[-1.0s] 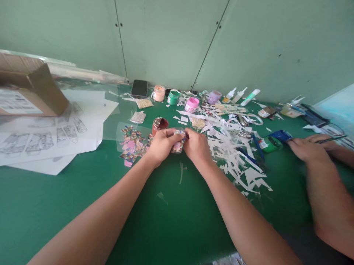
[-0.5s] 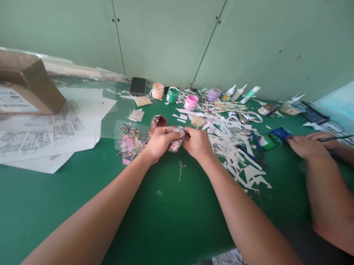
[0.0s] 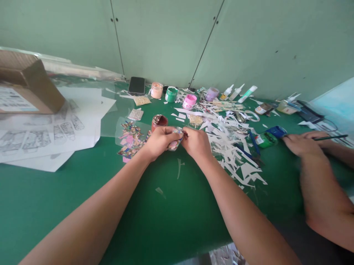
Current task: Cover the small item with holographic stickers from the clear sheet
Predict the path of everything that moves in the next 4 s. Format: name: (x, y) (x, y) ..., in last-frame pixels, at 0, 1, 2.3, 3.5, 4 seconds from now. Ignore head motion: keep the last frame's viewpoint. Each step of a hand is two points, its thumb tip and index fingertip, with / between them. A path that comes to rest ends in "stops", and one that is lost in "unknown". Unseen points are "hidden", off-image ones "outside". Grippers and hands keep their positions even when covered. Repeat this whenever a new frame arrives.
small clear plastic piece with colorful holographic pattern: (175, 139) (178, 135) (172, 128) stops
left hand: (186, 137)/(177, 141) (188, 136)/(178, 132) (182, 128)/(175, 137) (181, 127)/(172, 139) (181, 128)/(173, 140)

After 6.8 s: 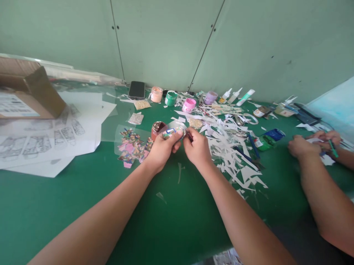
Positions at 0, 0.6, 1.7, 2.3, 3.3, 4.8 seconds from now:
small clear plastic piece with colorful holographic pattern: (174, 131) (175, 136) (177, 137) (181, 140) (182, 138) (178, 135)
left hand: (185, 130)/(177, 142) (187, 135)/(178, 147) (190, 138)/(178, 147) (194, 144)/(180, 148) (198, 142)/(182, 151) (187, 137)/(181, 150)

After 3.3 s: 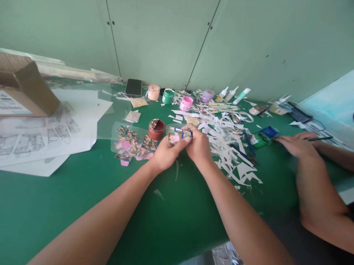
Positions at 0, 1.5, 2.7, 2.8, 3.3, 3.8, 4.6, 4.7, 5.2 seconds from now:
small clear plastic piece with colorful holographic pattern: (179, 135) (176, 133) (183, 143) (182, 141) (175, 136) (177, 136) (175, 134) stops
left hand: (195, 139)/(179, 148) (184, 135)/(178, 147) (186, 132)/(180, 139) (186, 130)/(179, 137) (189, 136)/(182, 138) (191, 141)/(181, 148) (185, 136)/(181, 144) stops
right hand: (185, 136)/(179, 134) (186, 136)/(178, 135) (187, 128)/(195, 137) (188, 129)/(193, 138) (185, 135)/(180, 138) (191, 129)/(186, 131) (183, 138)/(182, 144) stops

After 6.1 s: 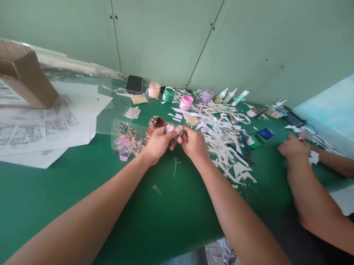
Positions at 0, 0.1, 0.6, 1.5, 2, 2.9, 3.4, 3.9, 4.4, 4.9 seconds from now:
small clear plastic piece with colorful holographic pattern: (174, 132) (174, 131) (175, 132) (177, 135) (176, 135) (176, 135) (179, 138) (178, 138) (179, 136) (178, 135)
left hand: (182, 130)/(179, 140) (183, 130)/(179, 141) (186, 131)/(179, 142) (184, 131)/(179, 145) (184, 129)/(179, 141) (179, 132)/(176, 143) (181, 132)/(176, 147) (181, 132)/(179, 140) stops

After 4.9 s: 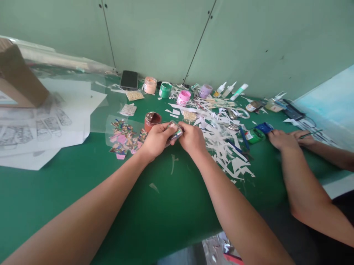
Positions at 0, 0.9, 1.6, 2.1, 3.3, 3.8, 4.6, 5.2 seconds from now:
small clear plastic piece with colorful holographic pattern: (175, 132) (178, 135) (177, 137) (180, 147) (175, 132) (168, 135) (170, 144) (169, 143)
left hand: (178, 126)/(174, 138) (185, 130)/(176, 142) (184, 136)/(174, 146) (188, 142)/(178, 150) (189, 132)/(178, 128) (174, 125)/(164, 137) (180, 133)/(168, 143) (177, 134)/(164, 143)
right hand: (179, 129)/(175, 134) (176, 130)/(174, 135) (176, 134)/(174, 137) (191, 125)/(184, 129) (188, 117)/(189, 126) (180, 124)/(179, 129) (176, 126)/(178, 133) (178, 128)/(182, 136)

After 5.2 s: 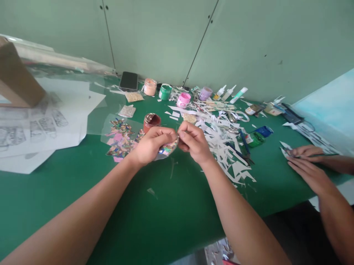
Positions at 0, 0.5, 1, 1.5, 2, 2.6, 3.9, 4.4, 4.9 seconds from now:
small clear plastic piece with colorful holographic pattern: (168, 146) (170, 148) (165, 138) (171, 149) (170, 149) (170, 151) (172, 137) (168, 132) (166, 127)
left hand: (176, 137)/(162, 146) (180, 139)/(168, 148) (169, 124)/(159, 136) (182, 138)/(168, 147) (182, 139)/(168, 148) (182, 141)/(166, 148) (184, 137)/(172, 133) (183, 129)/(174, 127) (177, 126)/(170, 130)

